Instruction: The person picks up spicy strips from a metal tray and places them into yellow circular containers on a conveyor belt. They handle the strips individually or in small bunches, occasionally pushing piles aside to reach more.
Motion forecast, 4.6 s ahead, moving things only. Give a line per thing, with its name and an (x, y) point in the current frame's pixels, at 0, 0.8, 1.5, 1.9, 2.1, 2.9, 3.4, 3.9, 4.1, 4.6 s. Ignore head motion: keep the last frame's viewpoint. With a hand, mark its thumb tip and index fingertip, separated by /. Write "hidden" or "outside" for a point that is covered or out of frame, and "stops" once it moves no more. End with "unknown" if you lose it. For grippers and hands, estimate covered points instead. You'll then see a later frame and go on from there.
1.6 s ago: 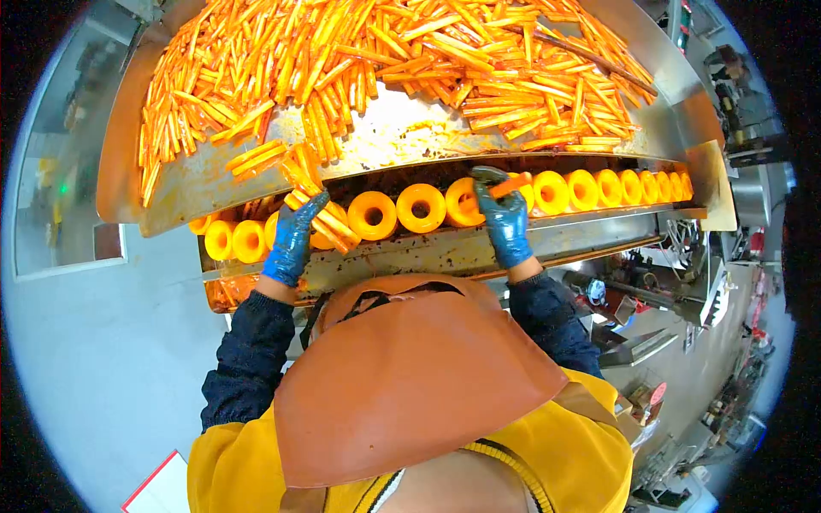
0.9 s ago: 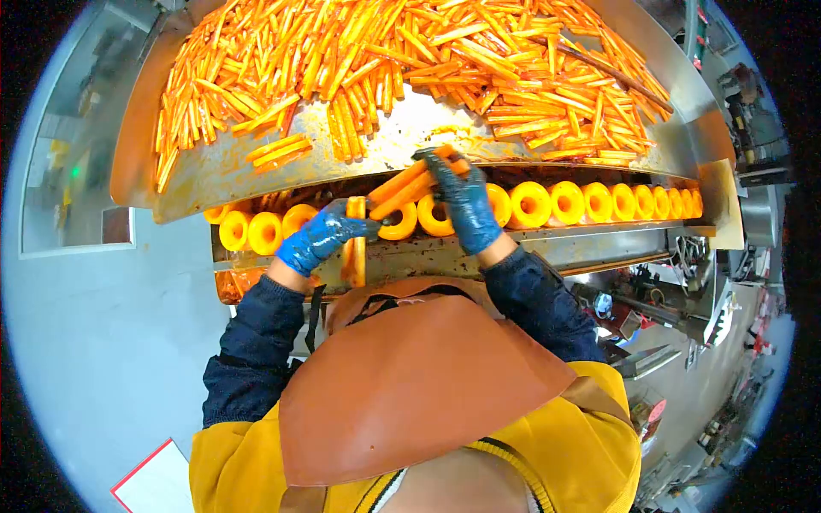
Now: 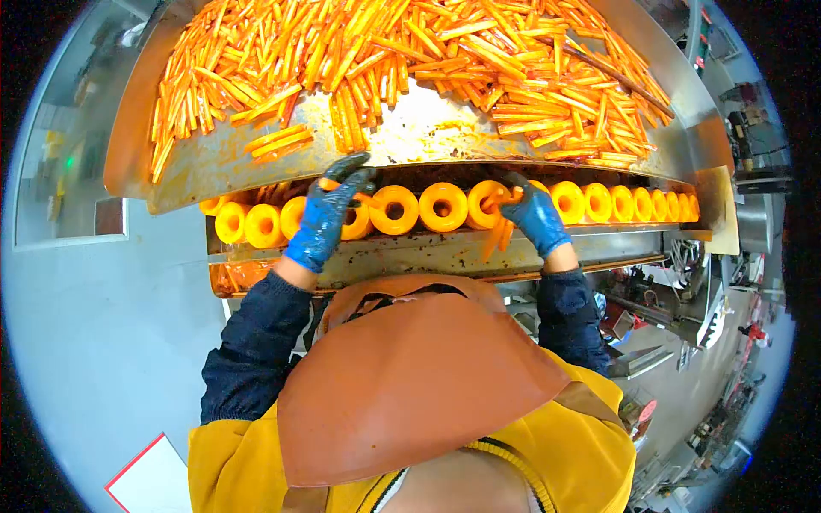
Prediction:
bunch of spicy strips: (500, 218) (390, 191) hidden hidden hidden hidden hidden hidden hidden hidden
bunch of spicy strips: (278, 141) (278, 141) (287, 129) (285, 197) (293, 205) (263, 213) hidden hidden hidden hidden
bunch of spicy strips: (346, 122) (346, 122) (354, 106) (370, 187) (393, 187) hidden hidden hidden hidden hidden
bunch of spicy strips: hidden hidden hidden hidden hidden hidden (370, 109) (395, 120) (311, 176) (335, 187)
left hand: (369, 179)/(372, 162) (328, 180)/(329, 163) (290, 137)/(286, 126) (275, 190)/(284, 176) (297, 204)/(306, 191) (280, 220)/(279, 207) (245, 167)/(243, 152) (252, 152)/(249, 143) stops
right hand: (503, 204)/(510, 178) (381, 184)/(382, 172) (356, 111)/(362, 110) (369, 192)/(365, 171) (387, 189)/(383, 164) (337, 111)/(353, 93) (376, 129)/(381, 105) (383, 106)/(388, 94) (296, 179)/(299, 166) (326, 196)/(325, 188)

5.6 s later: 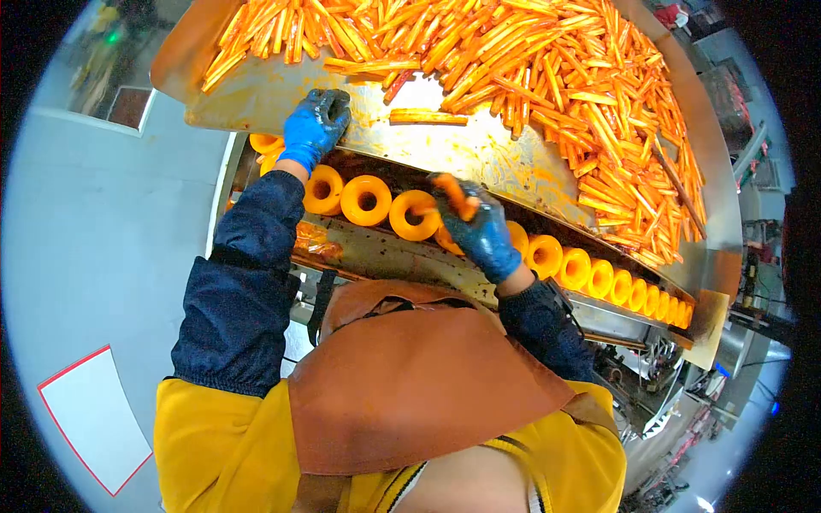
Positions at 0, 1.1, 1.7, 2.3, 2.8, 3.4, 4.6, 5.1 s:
bunch of spicy strips: (427, 117) (427, 117) (450, 104) (461, 184) (409, 192) hidden hidden hidden
pile of spicy strips: (494, 45) (494, 45) (494, 45) (494, 45) (494, 45) (494, 45) (538, 115) (521, 109)
left hand: (345, 111)/(342, 97) (346, 112)/(341, 98) (344, 112)/(342, 99) (344, 110)/(341, 96) (343, 109)/(343, 98) (344, 112)/(343, 98) (469, 162)/(484, 118) (426, 66)/(425, 44)
right hand: (444, 205)/(441, 183) (367, 172)/(368, 154) (460, 103)/(457, 97) (453, 180)/(454, 177) (403, 198)/(401, 178) (478, 209)/(483, 172) (565, 185)/(565, 152) (644, 178)/(644, 167)

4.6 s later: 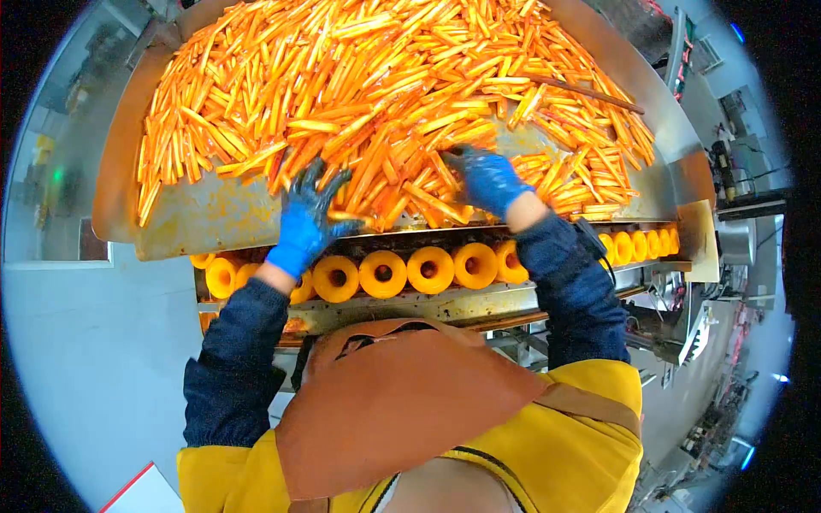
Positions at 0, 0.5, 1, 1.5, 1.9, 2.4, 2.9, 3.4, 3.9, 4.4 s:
pile of spicy strips: (398, 141) (377, 147) stops
bunch of spicy strips: hidden (271, 169) (262, 266) (346, 279) (319, 278) (353, 280) hidden hidden hidden hidden
bunch of spicy strips: hidden (547, 150) (450, 257) (432, 263) (410, 268) hidden hidden hidden hidden hidden
bunch of spicy strips: hidden (478, 187) (478, 187) (478, 187) (478, 187) (478, 187) (476, 178) (431, 179) (452, 209) (422, 245)
bunch of spicy strips: hidden hidden hidden (296, 217) (296, 217) (296, 217) (296, 217) (295, 191) (314, 216) (312, 289)
left hand: (352, 217)/(346, 172) (276, 153)/(269, 133) (258, 237)/(254, 205) (337, 263)/(336, 239) (315, 279)/(313, 256) (355, 303)/(355, 268) (317, 276)/(318, 248) (289, 205)/(296, 187) (326, 223)/(320, 200) (323, 282)/(320, 261)
right hand: (461, 190)/(448, 158) (532, 145)/(530, 133) (436, 270)/(435, 246) (426, 265)/(429, 255) (403, 272)/(401, 263) (354, 297)/(343, 275) (471, 198)/(484, 176) (443, 205)/(440, 180) (434, 219)/(434, 204) (404, 263)/(406, 249)

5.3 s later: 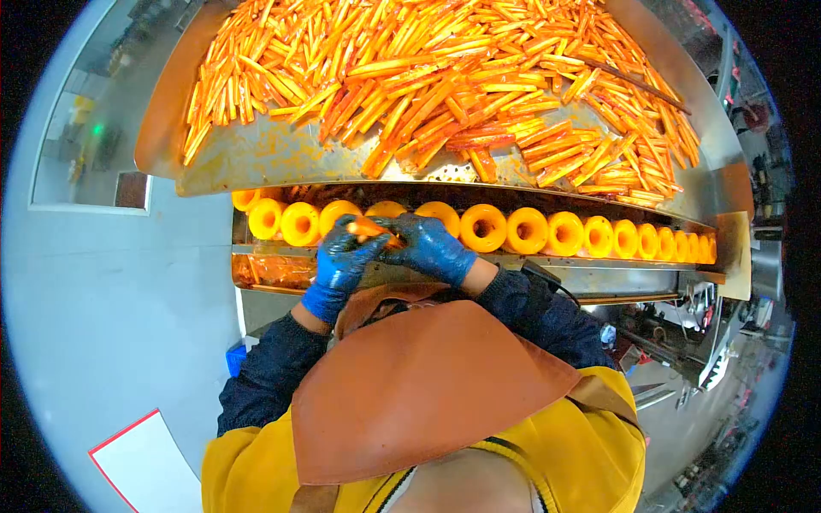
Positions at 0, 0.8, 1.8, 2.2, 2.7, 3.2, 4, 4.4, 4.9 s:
bunch of spicy strips: (371, 231) (333, 219) hidden hidden hidden hidden hidden hidden hidden
bunch of spicy strips: hidden hidden (548, 129) (567, 126) (573, 200) (533, 264) (487, 198) (526, 232) (520, 233)
bunch of spicy strips: hidden hidden hidden (385, 145) (410, 127) (330, 110) (333, 205) (335, 213) (341, 217)
left hand: (384, 239)/(378, 228) (333, 217)/(330, 194) (429, 128)/(423, 103) (403, 136)/(389, 122) (419, 126)/(417, 108) (345, 112)/(350, 97) (338, 217)/(349, 204) (343, 215)/(354, 211) (355, 223)/(360, 212)
right hand: (382, 251)/(381, 229) (487, 224)/(485, 212) (543, 149)/(540, 137) (567, 130)/(571, 115) (582, 173)/(582, 167) (538, 250)/(536, 244) (468, 207)/(469, 205) (535, 238)/(532, 222) (514, 236)/(521, 235)

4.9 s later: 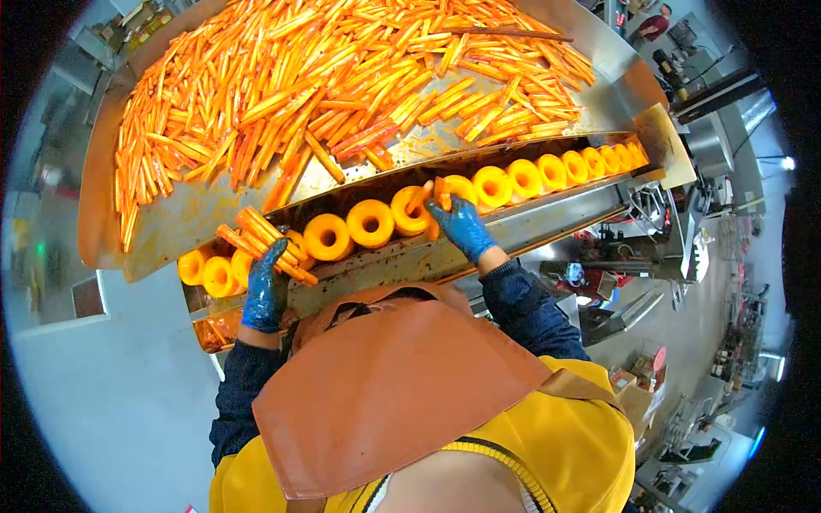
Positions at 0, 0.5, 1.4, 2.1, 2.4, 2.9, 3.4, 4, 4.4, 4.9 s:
bunch of spicy strips: (434, 203) (415, 197) hidden hidden hidden hidden hidden hidden hidden hidden
bunch of spicy strips: (267, 246) (273, 241) (324, 229) (299, 229) (319, 232) (280, 218) (322, 239) hidden hidden hidden
bunch of spicy strips: hidden hidden hidden hidden hidden (352, 142) (352, 142) (352, 142) (364, 140) (374, 129)
bunch of spicy strips: hidden hidden hidden hidden hidden (279, 182) (279, 182) (279, 182) (285, 167) (303, 143)
left hand: (280, 247)/(283, 237) (286, 238)/(292, 227) (332, 240)/(339, 233) (312, 247)/(315, 241) (326, 258)/(327, 249) (301, 229)/(302, 221) (327, 258)/(324, 237) (276, 241)/(276, 229) (297, 182)/(281, 170) (321, 149)/(300, 133)
right hand: (427, 207)/(436, 205) (406, 209)/(408, 191) (334, 225)/(329, 217) (357, 213)/(362, 200) (325, 235)/(323, 229) (344, 230)/(345, 208) (310, 251)/(299, 228) (340, 188)/(339, 172) (377, 144)/(380, 142) (378, 143)/(389, 131)

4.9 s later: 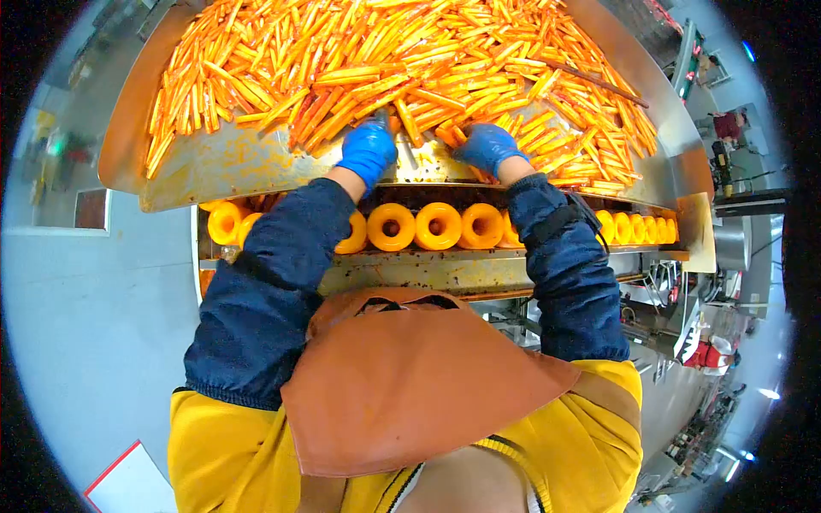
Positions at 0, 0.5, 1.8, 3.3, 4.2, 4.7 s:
bunch of spicy strips: (455, 136) (476, 143) (452, 222) hidden hidden hidden
bunch of spicy strips: (381, 126) (302, 191) (300, 253) (353, 246) (368, 209) (370, 220)
left hand: (397, 138)/(378, 114) (309, 172)/(323, 171) (304, 235)/(313, 232) (374, 232)/(376, 229) (363, 203)/(367, 198) (375, 226)/(382, 205)
right hand: (457, 152)/(468, 143) (466, 143)/(472, 144) (443, 232)/(452, 220) (435, 197)/(435, 188) (401, 231)/(402, 217) (376, 240)/(377, 219)

